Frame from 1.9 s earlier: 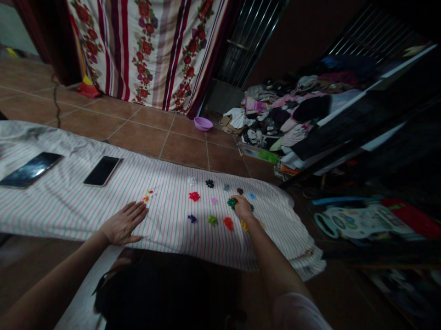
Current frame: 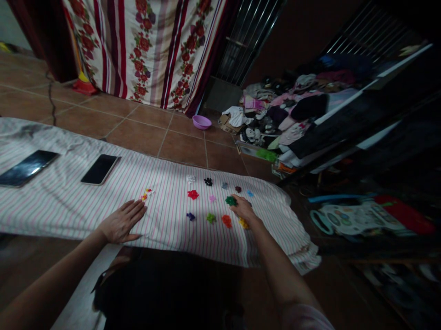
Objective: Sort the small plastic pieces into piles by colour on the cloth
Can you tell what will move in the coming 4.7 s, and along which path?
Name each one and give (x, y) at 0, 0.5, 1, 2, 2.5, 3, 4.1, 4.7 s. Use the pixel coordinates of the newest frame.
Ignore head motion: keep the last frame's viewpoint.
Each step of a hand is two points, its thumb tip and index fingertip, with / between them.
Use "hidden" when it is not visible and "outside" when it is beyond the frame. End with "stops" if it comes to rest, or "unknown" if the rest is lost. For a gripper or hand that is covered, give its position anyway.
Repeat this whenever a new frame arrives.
small yellow plastic piece: hidden hidden hidden hidden (151, 199) (172, 200) (254, 228) (248, 223)
right hand: (232, 207)/(230, 196) (219, 194)/(217, 187) (156, 201)/(150, 199) (145, 201)/(142, 199) (152, 204)/(149, 200) (174, 206)/(170, 202) (256, 231)/(253, 227) (251, 228)/(247, 220)

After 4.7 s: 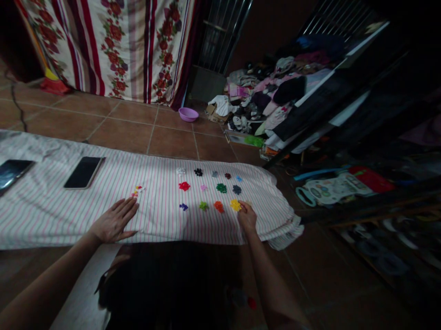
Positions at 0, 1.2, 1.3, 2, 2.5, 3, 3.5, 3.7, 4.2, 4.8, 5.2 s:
small orange plastic piece: (136, 194) (136, 194) (136, 194) (136, 194) (136, 194) (137, 194) (147, 195) (156, 193) (189, 200) (224, 207) (221, 207)
right hand: (243, 210)/(238, 203) (240, 211)/(240, 200) (242, 210)/(240, 201) (175, 199)/(170, 196) (145, 196)/(141, 193) (136, 196)/(136, 195) (147, 196)/(145, 196) (157, 197)/(153, 194) (201, 201)/(198, 199) (224, 204)/(222, 203) (223, 208)/(219, 204)

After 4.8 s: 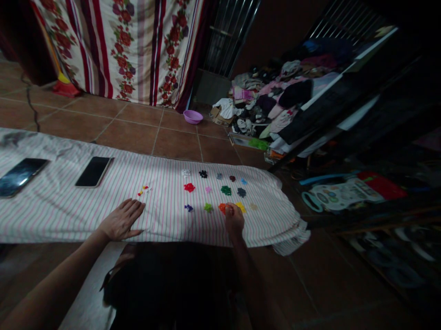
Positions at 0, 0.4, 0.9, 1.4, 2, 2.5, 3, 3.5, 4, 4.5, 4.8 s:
small white plastic piece: hidden hidden hidden hidden hidden hidden (151, 185) (159, 182) (174, 175) (188, 168) (188, 170)
right hand: (229, 206)/(227, 205) (227, 210)/(224, 206) (231, 209)/(226, 205) (203, 204)/(198, 200) (160, 195)/(152, 191) (153, 190)/(147, 188) (155, 190)/(149, 187) (164, 185)/(157, 183) (177, 178)/(171, 176) (192, 169)/(185, 168) (191, 171)/(185, 168)

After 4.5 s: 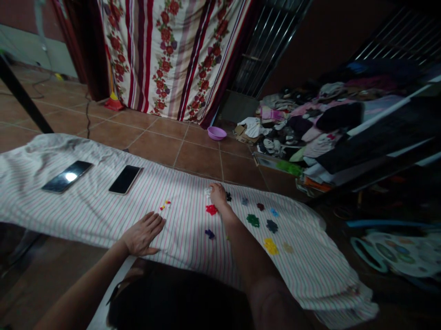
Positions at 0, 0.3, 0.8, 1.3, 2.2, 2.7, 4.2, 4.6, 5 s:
right hand: (214, 190)/(208, 187) (214, 191)/(207, 187) (210, 199)/(208, 187) (208, 195)/(205, 188) (209, 194)/(208, 188) (204, 193)/(208, 185) (210, 196)/(210, 188) (210, 194)/(209, 189) (195, 198)/(191, 196)

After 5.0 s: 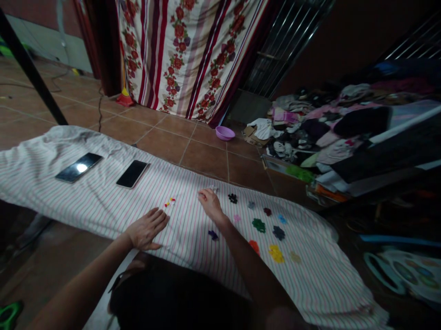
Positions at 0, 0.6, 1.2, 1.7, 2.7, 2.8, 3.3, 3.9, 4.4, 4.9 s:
small red plastic piece: (174, 200) (174, 200) (174, 200) (174, 200) (174, 200) (174, 200) (174, 200) (192, 201) (217, 207) (218, 209)
right hand: (200, 197)/(197, 195) (172, 205)/(170, 203) (180, 209)/(174, 207) (176, 208)/(174, 209) (173, 204)/(173, 199) (174, 203)/(173, 200) (174, 203)/(173, 201) (191, 205)/(189, 202) (218, 208)/(214, 205) (220, 211)/(216, 208)

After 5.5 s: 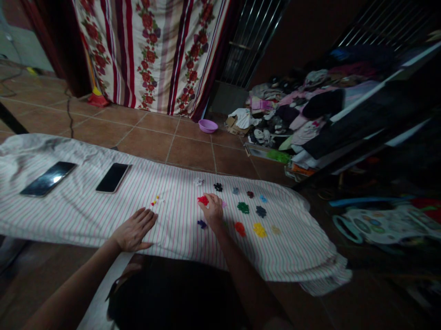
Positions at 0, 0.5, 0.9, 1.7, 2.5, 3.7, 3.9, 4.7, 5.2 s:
right hand: (200, 202)/(203, 195) (198, 202)/(200, 194) (196, 202)/(196, 193) (197, 202)/(197, 195) (196, 202)/(195, 196) (211, 203)/(207, 193) (212, 203)/(207, 194) (164, 205)/(159, 201) (157, 204)/(154, 200)

